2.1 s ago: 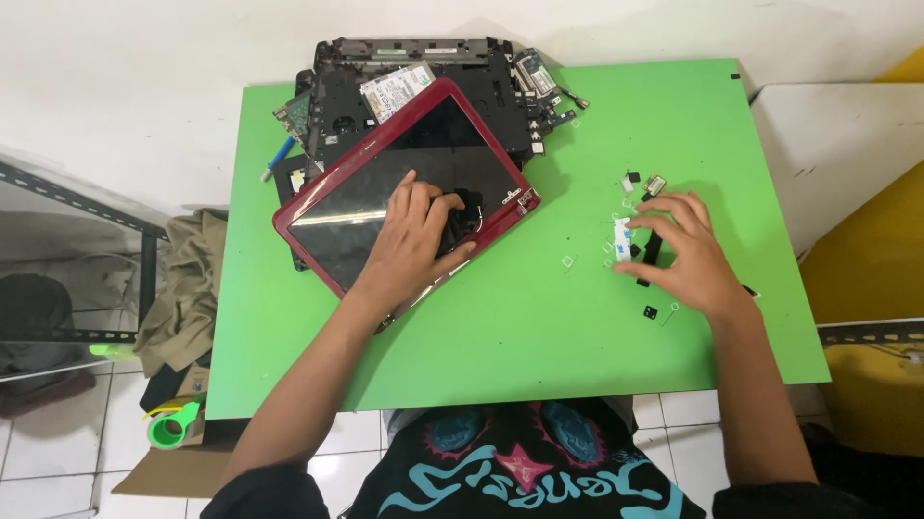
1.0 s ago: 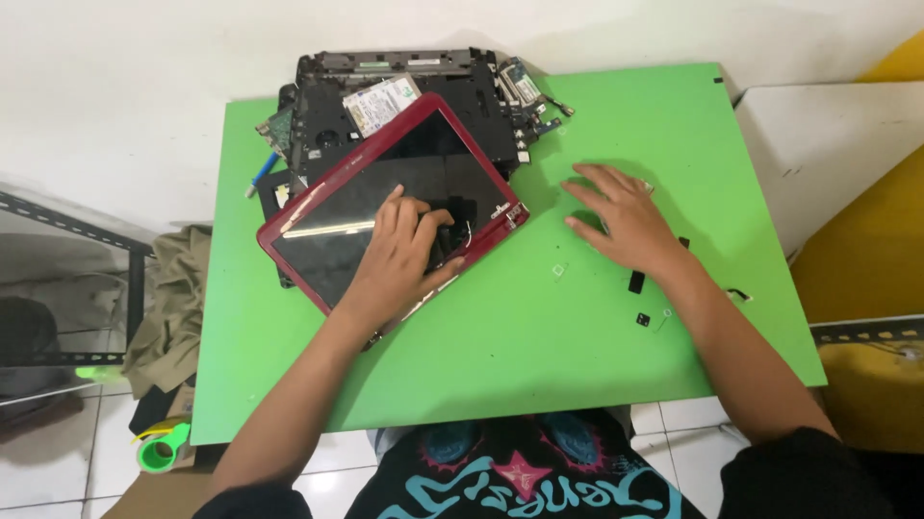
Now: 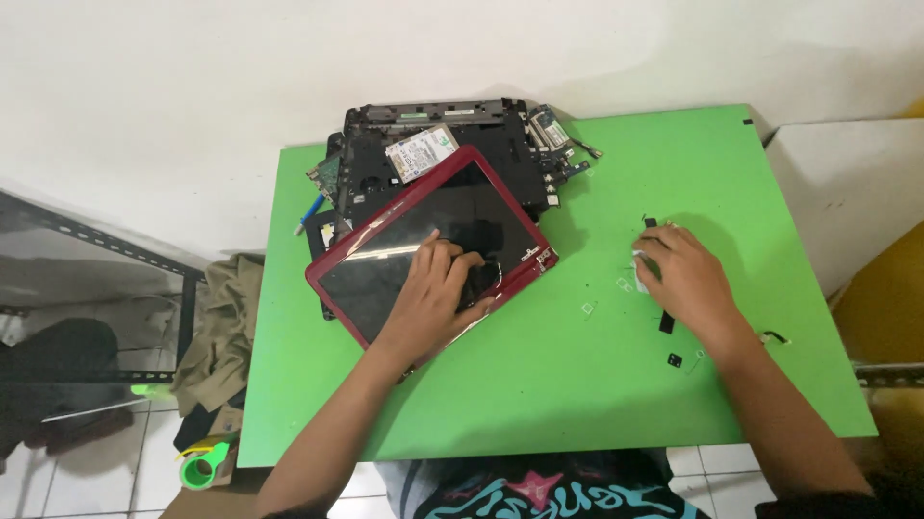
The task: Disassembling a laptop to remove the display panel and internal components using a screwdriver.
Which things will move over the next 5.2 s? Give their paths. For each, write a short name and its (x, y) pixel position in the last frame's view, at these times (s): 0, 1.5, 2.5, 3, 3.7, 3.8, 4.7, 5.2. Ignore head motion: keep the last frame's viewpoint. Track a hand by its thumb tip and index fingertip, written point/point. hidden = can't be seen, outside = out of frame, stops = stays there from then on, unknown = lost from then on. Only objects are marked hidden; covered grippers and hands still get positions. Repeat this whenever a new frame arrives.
black display cable with white label: (650, 277) (648, 282) (652, 290) (653, 300) (666, 287) (665, 286) (659, 287) (673, 291)
right hand: (637, 263)/(638, 253) (637, 275)/(642, 258) (642, 290)/(639, 278) (644, 301)/(639, 293) (673, 316)/(666, 301) (676, 328)/(672, 311) (643, 305)/(657, 304) (556, 289)/(555, 254)

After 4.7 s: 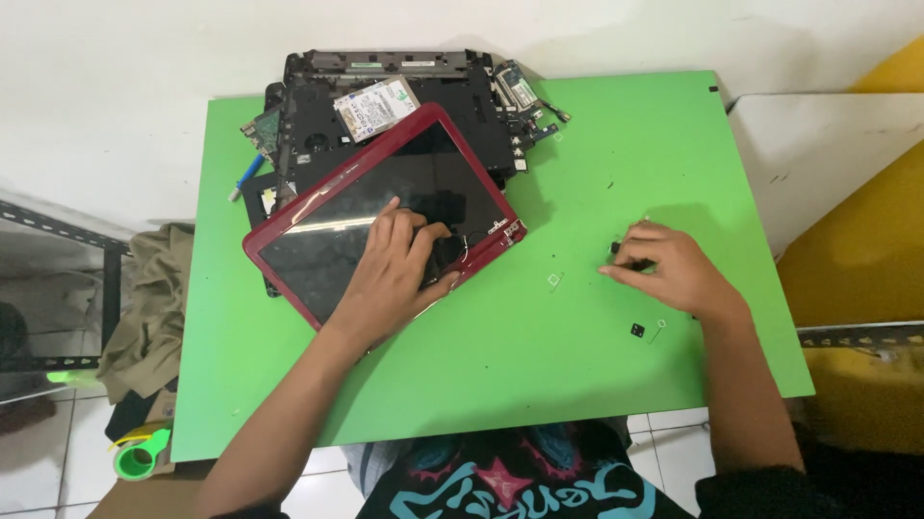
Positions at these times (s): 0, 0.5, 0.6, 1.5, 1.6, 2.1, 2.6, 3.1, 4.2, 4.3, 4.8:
right hand: (606, 274)/(620, 273) (520, 259)/(518, 222) (508, 256)/(506, 219) (526, 256)/(519, 251) (534, 253)/(529, 254) (553, 253)/(549, 249) (611, 226)/(602, 222) (581, 267)/(576, 255) (594, 262)/(596, 255) (594, 263)/(596, 258) (593, 249)/(590, 238)

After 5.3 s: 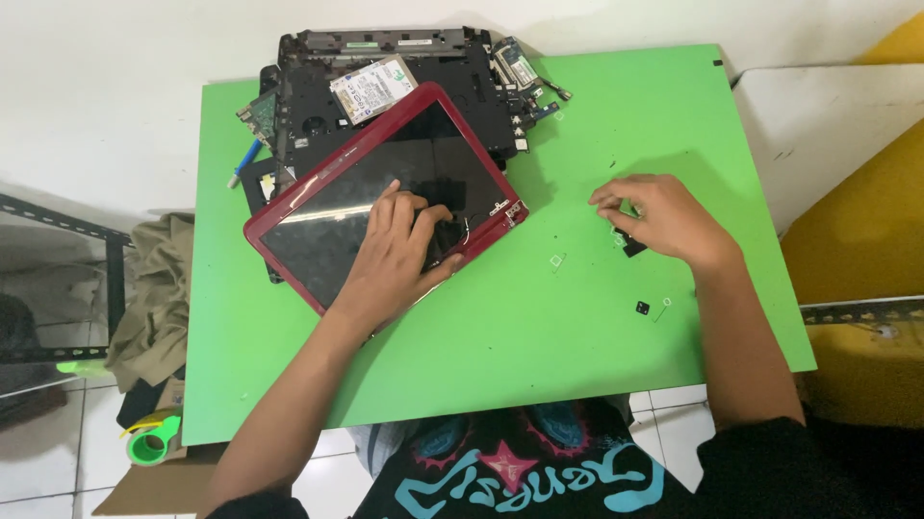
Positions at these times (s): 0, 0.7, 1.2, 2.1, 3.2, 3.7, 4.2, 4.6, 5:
right hand: (606, 217)/(595, 205) (616, 168)/(636, 129) (535, 238)/(525, 192) (507, 209)/(514, 160) (501, 235)/(492, 194) (499, 229)/(504, 168) (491, 227)/(497, 172) (500, 228)/(510, 178) (495, 228)/(504, 166)

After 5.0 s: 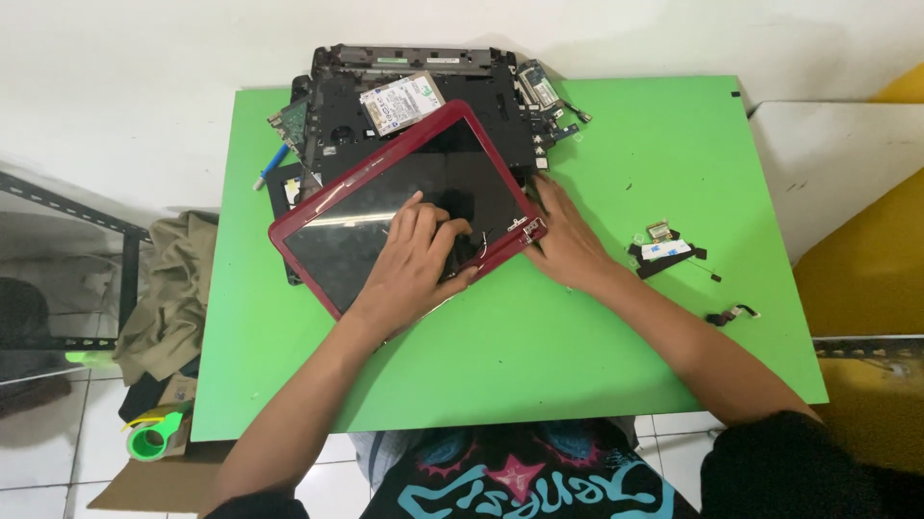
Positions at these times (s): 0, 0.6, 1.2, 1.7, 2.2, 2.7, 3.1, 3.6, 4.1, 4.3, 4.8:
red-framed laptop display panel: (406, 223) (405, 223) (406, 223) (404, 223) (422, 238) (419, 234) (404, 219) stops
black plastic piece: (465, 249) (464, 249) (462, 249) (461, 246) (477, 265) (482, 263) (475, 262) (471, 269) stops
left hand: (477, 272)/(467, 231) (477, 272)/(467, 230) (476, 273)/(465, 229) (474, 271)/(463, 226) (491, 317)/(482, 243) (478, 302)/(496, 255) (474, 279)/(487, 239) stops
right hand: (511, 243)/(523, 183) (544, 227)/(529, 187) (549, 223)/(534, 186) (550, 213)/(533, 197) (542, 197)/(552, 171) (538, 194)/(551, 172) (543, 229)/(553, 205) (523, 251)/(531, 218) (542, 244)/(545, 217) (537, 232)/(534, 199) (531, 241)/(529, 207)

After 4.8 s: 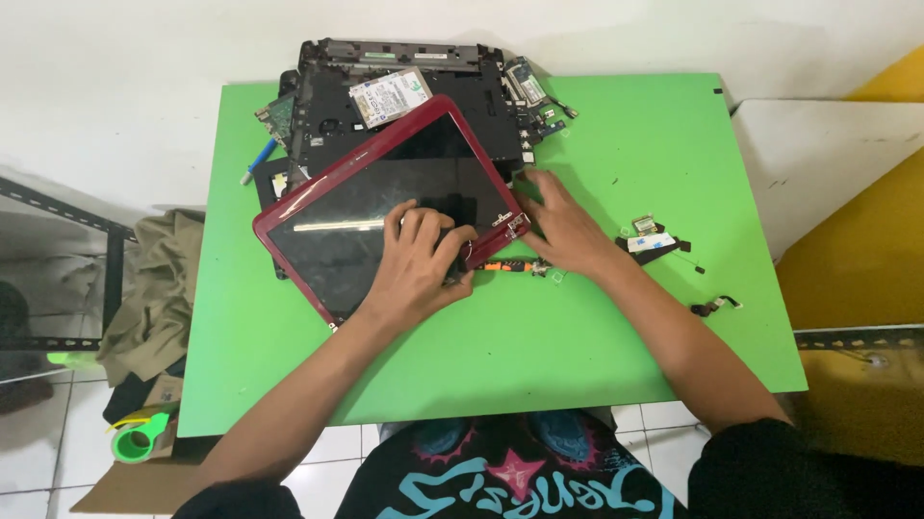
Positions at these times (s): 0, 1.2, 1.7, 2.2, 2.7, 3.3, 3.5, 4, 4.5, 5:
red-framed laptop display panel: (391, 212) (390, 212) (391, 210) (393, 209) (400, 195) (400, 190) (404, 192) stops
orange and black screwdriver: (510, 267) (510, 267) (515, 264) (530, 245) (565, 197) (559, 193) (561, 198) (563, 196) (586, 202) (525, 280)
black plastic piece: (458, 265) (458, 263) (455, 264) (452, 262) (445, 235) (434, 235) (437, 236) (452, 246) (459, 274) (448, 279)
left hand: (464, 268)/(472, 233) (466, 269)/(472, 233) (468, 267)/(469, 232) (472, 262)/(468, 234) (473, 249)/(460, 229) (467, 238)/(446, 226) (468, 239)/(449, 229) (466, 243)/(465, 238) (473, 256)/(473, 254) (479, 281)/(474, 265)
right hand: (520, 235)/(517, 201) (514, 235)/(510, 222) (530, 279)/(532, 262) (552, 257)/(545, 240) (566, 208)/(573, 193) (557, 201)/(548, 191) (559, 204)/(550, 193) (569, 208)/(550, 185) (590, 209)/(574, 201) (525, 292)/(512, 281)

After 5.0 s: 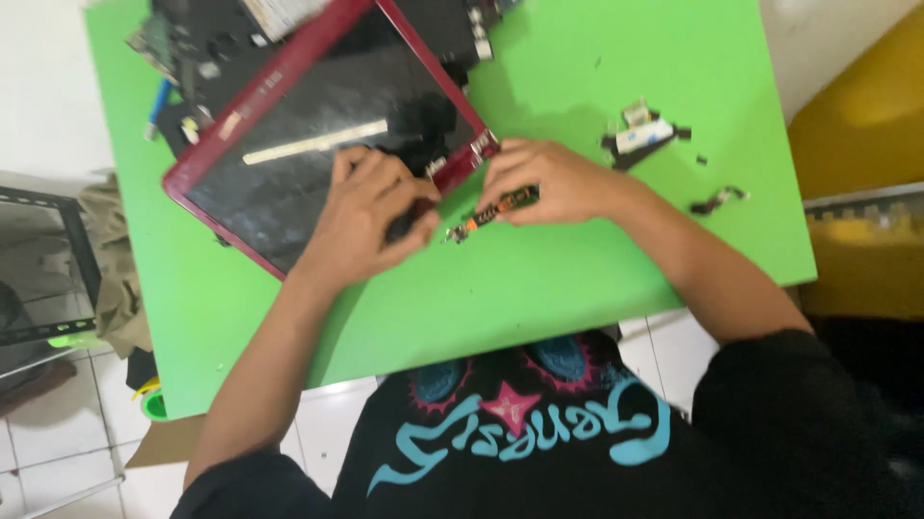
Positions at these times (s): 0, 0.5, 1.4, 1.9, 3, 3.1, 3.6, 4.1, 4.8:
red-framed laptop display panel: (329, 133) (325, 154) (327, 157) (323, 161) (328, 160) (323, 162) (320, 142) (384, 202) (404, 220)
orange and black screwdriver: (491, 213) (470, 209) (462, 212) (454, 204) (455, 198) (452, 199) (453, 191) (467, 234) (448, 188)
left hand: (440, 220)/(433, 201) (447, 224)/(429, 210) (445, 221)/(440, 202) (434, 214)/(430, 194) (436, 212)/(433, 191) (437, 212)/(432, 190) (441, 210)/(437, 191) (451, 239)/(452, 218) (433, 198)/(427, 183)
right hand: (500, 221)/(484, 211) (485, 217)/(467, 202) (481, 222)/(461, 205) (574, 215)/(559, 198) (586, 205)/(584, 190) (596, 192)/(596, 182) (590, 186)/(584, 170) (513, 186)/(509, 171) (519, 191)/(512, 151)

